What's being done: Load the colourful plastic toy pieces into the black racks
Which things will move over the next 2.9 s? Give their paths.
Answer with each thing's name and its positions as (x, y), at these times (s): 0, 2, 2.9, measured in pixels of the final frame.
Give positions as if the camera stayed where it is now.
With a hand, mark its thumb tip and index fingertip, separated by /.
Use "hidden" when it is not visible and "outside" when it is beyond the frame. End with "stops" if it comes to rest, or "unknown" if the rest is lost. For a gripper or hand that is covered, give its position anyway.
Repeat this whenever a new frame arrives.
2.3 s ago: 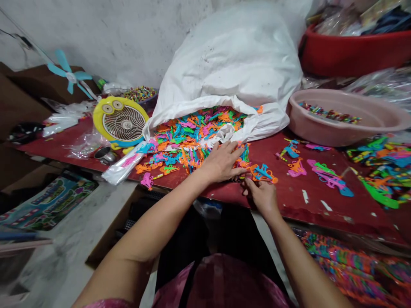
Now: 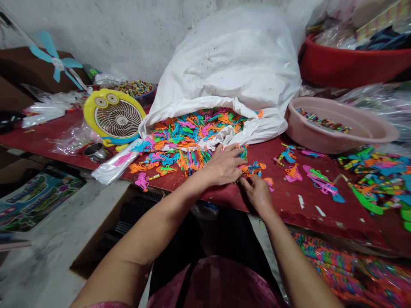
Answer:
bunch of colourful plastic toy pieces: (249, 169) (241, 153) (235, 162)
left hand: (240, 169)/(247, 165) (244, 170)/(246, 169) (224, 188)/(231, 182)

